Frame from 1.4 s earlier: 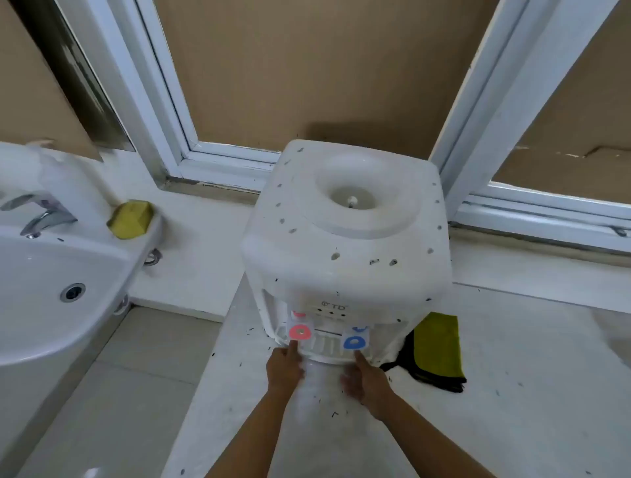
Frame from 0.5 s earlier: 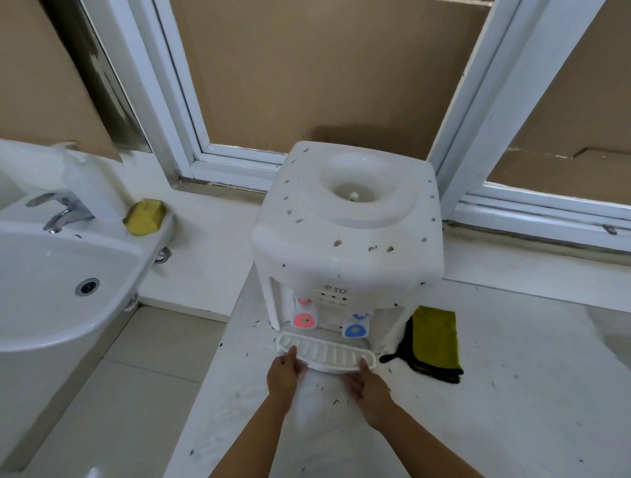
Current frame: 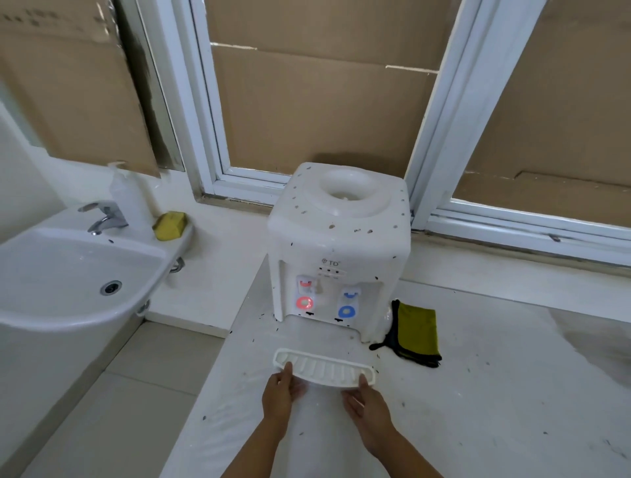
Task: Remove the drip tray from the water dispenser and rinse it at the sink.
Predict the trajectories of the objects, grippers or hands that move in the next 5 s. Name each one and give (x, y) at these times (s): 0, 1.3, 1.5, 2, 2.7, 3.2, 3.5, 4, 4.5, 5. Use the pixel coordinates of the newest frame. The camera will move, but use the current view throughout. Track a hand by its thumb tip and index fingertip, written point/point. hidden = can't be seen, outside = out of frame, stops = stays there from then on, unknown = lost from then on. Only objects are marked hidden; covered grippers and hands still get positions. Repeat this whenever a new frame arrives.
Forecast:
white slotted drip tray: (324, 370) outside outside (13, 298) (100, 270) (119, 268) (109, 260) (86, 248) (88, 246) (109, 262)
left hand: (290, 365)/(297, 378) outside outside outside (75, 273)/(83, 282) (78, 279)/(82, 283) (77, 271)/(79, 271) (79, 270)/(81, 269) (84, 247)/(90, 248) (84, 207)/(91, 219)
right hand: (359, 377)/(349, 383) (25, 440)/(46, 435) outside/(9, 393) (52, 292)/(59, 298) (121, 267)/(125, 275) (136, 265)/(136, 271) (123, 256)/(124, 263) (95, 246)/(100, 243) (90, 246)/(99, 242) (129, 257)/(129, 264)

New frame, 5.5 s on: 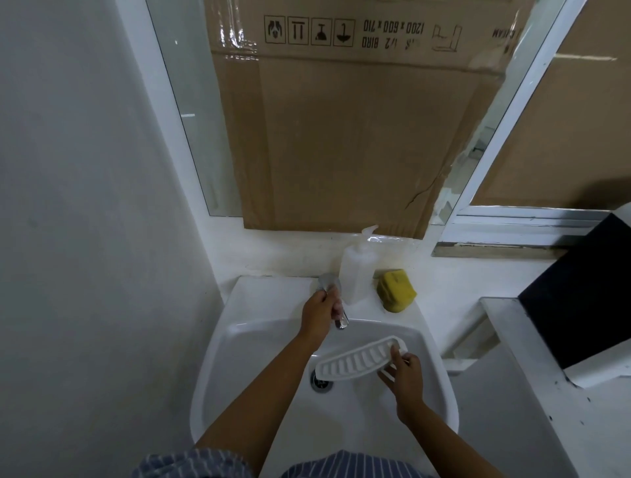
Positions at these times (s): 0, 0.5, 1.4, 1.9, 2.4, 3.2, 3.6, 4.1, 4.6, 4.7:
white slotted drip tray: (361, 360) (366, 353) (355, 343) (360, 342) (343, 340) (315, 347) (305, 346) (314, 349) (349, 341) (355, 340)
left hand: (336, 289)/(338, 304) (333, 271)/(341, 288) (302, 333)/(305, 344) (312, 335)/(311, 339) (298, 337)/(296, 335) (267, 353)/(269, 343) (258, 351)/(259, 355) (267, 350)/(267, 351) (301, 349)/(302, 337) (307, 344)/(307, 335)
right hand: (393, 348)/(392, 354) (401, 343)/(398, 350) (394, 339)/(386, 340) (399, 345)/(389, 344) (387, 335)/(381, 333) (360, 340)/(358, 338) (353, 335)/(350, 340) (358, 337)/(356, 343) (396, 338)/(391, 338) (402, 336)/(396, 334)

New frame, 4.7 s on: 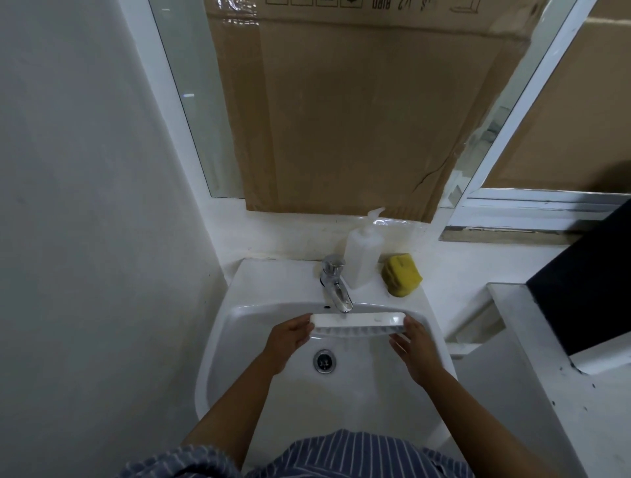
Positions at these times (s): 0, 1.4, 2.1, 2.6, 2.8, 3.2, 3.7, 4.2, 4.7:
white slotted drip tray: (358, 324) (310, 333) (350, 328) (342, 320) (336, 322) (344, 323) (313, 330) (328, 338) (362, 332)
left hand: (310, 327)/(310, 318) (267, 337)/(269, 335) (311, 329)/(312, 321) (303, 323)/(301, 324) (297, 326)/(295, 326) (306, 324)/(302, 324) (277, 341)/(275, 347) (295, 337)/(292, 333) (333, 320)/(328, 316)
right hand: (406, 321)/(400, 318) (354, 319)/(351, 319) (396, 320)/(394, 324) (385, 319)/(386, 327) (378, 318)/(377, 324) (385, 320)/(385, 324) (351, 316)/(351, 318) (366, 326)/(369, 332) (398, 339)/(394, 342)

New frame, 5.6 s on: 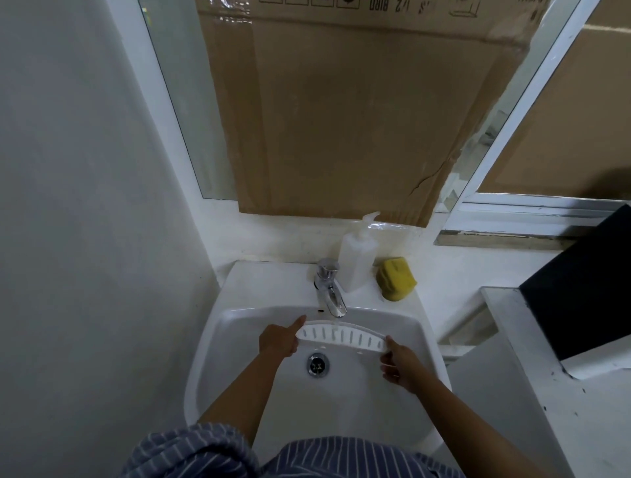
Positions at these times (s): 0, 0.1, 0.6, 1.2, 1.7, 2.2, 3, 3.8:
white slotted drip tray: (342, 336) (334, 334) (314, 334) (364, 328) (363, 325) (338, 338) (371, 337) (368, 342)
left hand: (306, 315)/(298, 342) (296, 319)/(289, 346) (275, 329)/(271, 352) (327, 339)/(322, 328) (330, 344)/(328, 327) (305, 352)/(307, 352) (333, 265)/(327, 285) (349, 323)/(332, 327)
right hand: (387, 338)/(380, 355) (380, 333)/(375, 350) (360, 326)/(358, 341) (409, 311)/(410, 317) (409, 312)/(408, 306) (370, 315)/(369, 306) (372, 320)/(371, 304) (370, 337)/(364, 318)

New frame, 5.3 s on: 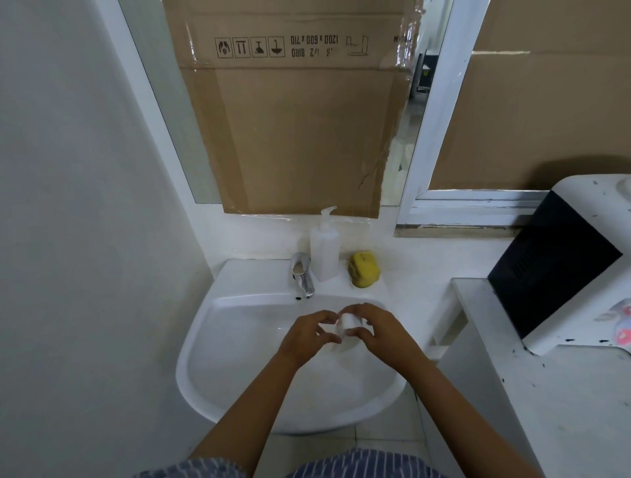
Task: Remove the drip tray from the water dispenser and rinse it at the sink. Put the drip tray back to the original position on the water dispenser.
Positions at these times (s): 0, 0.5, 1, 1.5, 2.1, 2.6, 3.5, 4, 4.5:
white slotted drip tray: (347, 330) (341, 334) (351, 334) (342, 320) (349, 317) (357, 329) (355, 363) (468, 429) outside
left hand: (342, 342)/(338, 321) (315, 343)/(324, 333) (347, 356)/(343, 326) (339, 335)/(337, 319) (345, 329)/(341, 315) (350, 342)/(347, 321) (313, 341)/(314, 341) (394, 384)/(410, 386) (587, 469)/outside
right hand: (350, 328)/(343, 313) (349, 334)/(340, 319) (354, 330)/(346, 315) (360, 304)/(349, 294) (350, 328)/(352, 310) (359, 327)/(357, 314) (405, 367)/(395, 371) (555, 449)/(531, 448) outside

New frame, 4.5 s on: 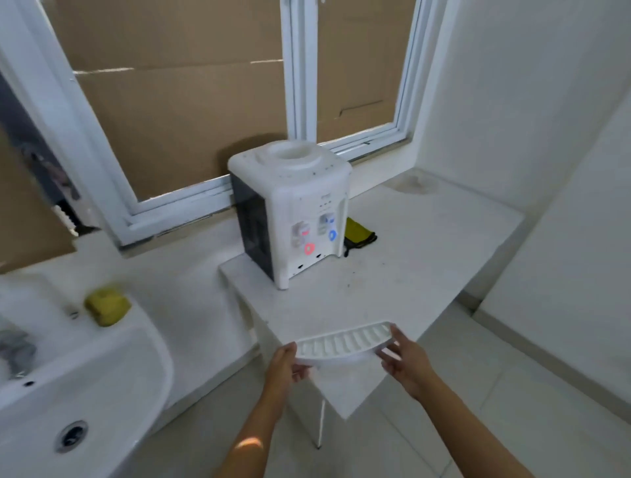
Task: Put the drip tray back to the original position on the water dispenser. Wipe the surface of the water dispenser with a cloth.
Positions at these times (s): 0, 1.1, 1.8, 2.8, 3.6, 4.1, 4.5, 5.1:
white slotted drip tray: (343, 344) (350, 315) stops
yellow-green and black cloth: (358, 234) (358, 234) (358, 234) (356, 230) (372, 250) (351, 261) (337, 264) (305, 274)
left hand: (294, 347)/(300, 351) (320, 322)/(324, 325) (338, 280)/(342, 273) (350, 233)/(348, 246) (360, 237)/(349, 246) (337, 256)/(343, 264) (277, 268)/(277, 271) (269, 259)/(270, 258)
right hand: (388, 326)/(380, 333) (382, 290)/(383, 296) (379, 267)/(378, 271) (356, 223)/(363, 228) (373, 235)/(361, 250) (356, 249)/(339, 267) (346, 250)/(331, 264) (314, 256)/(303, 267)

